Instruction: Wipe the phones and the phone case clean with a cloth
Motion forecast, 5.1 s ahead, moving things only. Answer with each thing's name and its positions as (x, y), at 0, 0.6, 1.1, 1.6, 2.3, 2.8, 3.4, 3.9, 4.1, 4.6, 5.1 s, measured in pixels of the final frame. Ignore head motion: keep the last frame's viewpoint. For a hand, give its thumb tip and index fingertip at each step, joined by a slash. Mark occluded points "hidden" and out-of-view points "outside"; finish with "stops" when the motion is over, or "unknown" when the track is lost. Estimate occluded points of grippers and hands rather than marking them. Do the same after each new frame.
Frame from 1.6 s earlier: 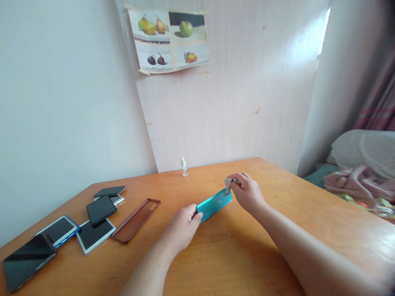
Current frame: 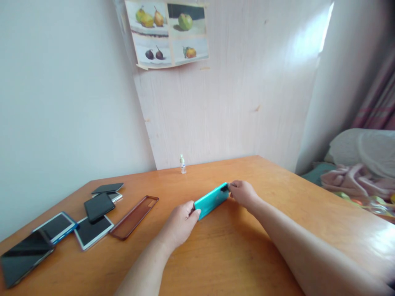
teal smartphone: (211, 201) (204, 205) (205, 206) (206, 209) (202, 214) (202, 213) (204, 214) (204, 213) (203, 213) (205, 212) (206, 210)
small grey cleaning cloth: (230, 187) (223, 192) (223, 191) (220, 195) (207, 199) (205, 197) (208, 195) (210, 198) (208, 200) (214, 203) (222, 203)
left hand: (201, 211)/(197, 219) (192, 213)/(193, 207) (203, 224)/(192, 216) (205, 226)/(193, 219) (202, 230)/(192, 212) (202, 231)/(193, 205) (203, 232)/(188, 195) (203, 231)/(194, 206) (203, 231)/(196, 216) stops
right hand: (229, 186)/(230, 194) (224, 192)/(222, 194) (223, 191)/(220, 191) (222, 195)/(219, 195) (211, 212)/(206, 202) (209, 209)/(205, 200) (210, 204)/(208, 197) (212, 210)/(209, 200) (212, 216)/(208, 204) (218, 220)/(212, 207) (225, 217)/(220, 209)

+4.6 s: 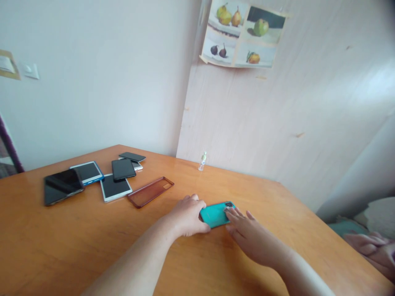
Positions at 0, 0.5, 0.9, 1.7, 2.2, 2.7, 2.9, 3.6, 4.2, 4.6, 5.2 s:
small grey cleaning cloth: (228, 210) (236, 214) (240, 212) (206, 219) (210, 212) (217, 204) (228, 199) (220, 201) (221, 204) (214, 211) (214, 211)
left hand: (210, 232)/(207, 213) (211, 232)/(208, 214) (210, 232)/(207, 215) (207, 227)/(207, 217) (214, 230)/(206, 217) (212, 230)/(206, 217) (212, 230)/(207, 215) (212, 231)/(207, 192) (211, 228)/(208, 195) (200, 222)/(206, 206) (194, 213)/(201, 207)
right hand: (229, 228)/(224, 213) (237, 228)/(231, 218) (240, 223)/(235, 216) (217, 238)/(204, 220) (216, 228)/(207, 213) (221, 216)/(215, 206) (228, 210)/(225, 200) (220, 212)/(217, 201) (221, 217)/(218, 206) (237, 199)/(231, 199) (229, 212)/(228, 215)

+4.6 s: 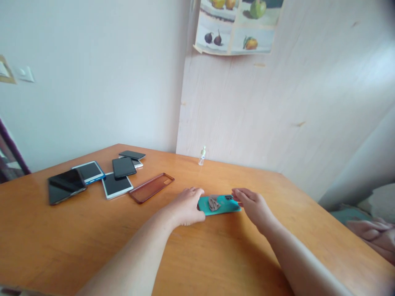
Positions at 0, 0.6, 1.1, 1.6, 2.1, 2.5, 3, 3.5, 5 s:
teal smartphone: (220, 205) (215, 208) (217, 210) (213, 207) (212, 205) (215, 207) (216, 207) (215, 207) (210, 203)
small grey cleaning cloth: (214, 204) (214, 204) (216, 206) (209, 202) (234, 211) (224, 209) (219, 201) (212, 195) (239, 221)
left hand: (201, 215)/(206, 200) (195, 207)/(202, 201) (210, 210)/(213, 209) (198, 191)/(200, 190) (230, 232)/(221, 207) (226, 229)/(211, 203) (225, 213)/(210, 196) (217, 203)/(205, 192) (235, 240)/(225, 212)
right hand: (237, 191)/(231, 192) (229, 204)/(228, 207) (226, 228)/(224, 207) (225, 225)/(224, 207) (226, 227)/(227, 212) (225, 226)/(227, 212) (225, 223)/(226, 212) (224, 226)/(226, 206) (225, 226)/(226, 207)

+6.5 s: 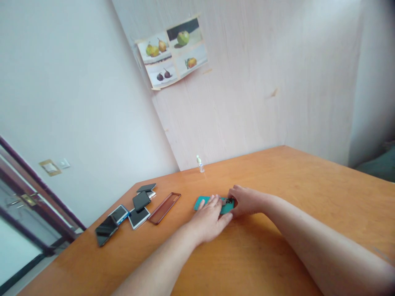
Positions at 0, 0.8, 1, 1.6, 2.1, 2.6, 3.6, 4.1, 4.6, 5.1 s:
teal smartphone: (210, 202) (210, 202) (218, 204) (218, 205) (212, 203) (216, 201) (216, 206) (213, 207) stops
small grey cleaning cloth: (223, 201) (228, 202) (218, 199) (222, 203) (227, 206) (225, 198) (232, 194) (225, 195) (221, 196) (216, 198)
left hand: (231, 214)/(225, 199) (235, 211)/(231, 198) (227, 207)/(222, 197) (215, 203)/(211, 195) (234, 216)/(225, 199) (205, 215)/(203, 197) (214, 225)/(207, 209) (214, 224)/(208, 211) (213, 223)/(208, 212) (214, 223)/(206, 198)
right hand: (230, 216)/(231, 202) (230, 213)/(231, 201) (229, 218)/(232, 199) (229, 217)/(233, 199) (231, 212)/(233, 200) (238, 201)/(233, 190) (237, 191)/(234, 192) (224, 206)/(224, 200) (222, 204)/(218, 197) (218, 206)/(214, 200)

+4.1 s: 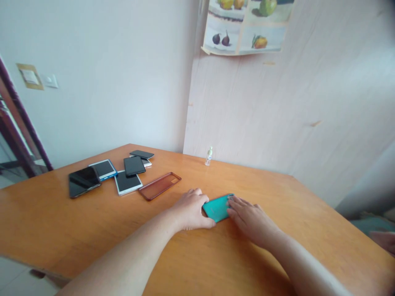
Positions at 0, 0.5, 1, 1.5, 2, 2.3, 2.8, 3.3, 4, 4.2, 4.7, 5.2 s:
small grey cleaning cloth: (230, 200) (225, 198) (220, 198) (224, 201) (223, 206) (217, 208) (225, 205) (219, 210) (214, 209) (232, 197) stops
left hand: (215, 225)/(209, 209) (214, 225)/(209, 210) (214, 224)/(212, 195) (214, 224)/(211, 201) (213, 221)/(210, 207) (212, 217)/(209, 205) (211, 218)/(209, 205) (210, 218)/(210, 204) (211, 218)/(209, 204) (211, 220)/(210, 204) (213, 220)/(210, 204) (214, 222)/(212, 204)
right hand: (230, 212)/(227, 204) (227, 208)/(222, 198) (223, 209)/(217, 200) (227, 214)/(222, 202) (226, 220)/(221, 206) (221, 227)/(218, 206) (227, 224)/(223, 205) (225, 227)/(218, 207) (221, 222)/(215, 206) (230, 208)/(230, 197) (230, 205)/(229, 195) (230, 203)/(228, 195)

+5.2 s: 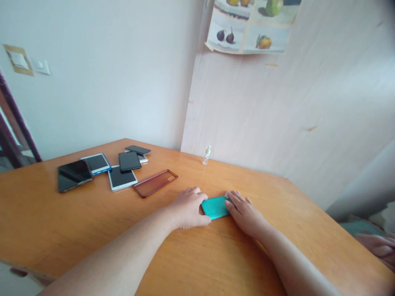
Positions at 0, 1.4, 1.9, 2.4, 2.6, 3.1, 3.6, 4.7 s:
teal smartphone: (217, 207) (216, 208) (223, 204) (225, 204) (221, 206) (219, 205) (219, 206) (214, 205)
small grey cleaning cloth: (227, 195) (218, 202) (215, 208) (219, 209) (233, 204) (238, 203) (237, 200) (222, 196)
right hand: (226, 203)/(224, 195) (219, 218)/(217, 203) (217, 230)/(214, 208) (218, 230)/(216, 211) (226, 218)/(229, 209) (230, 214)/(231, 213) (229, 210)/(231, 204) (219, 208)/(218, 197)

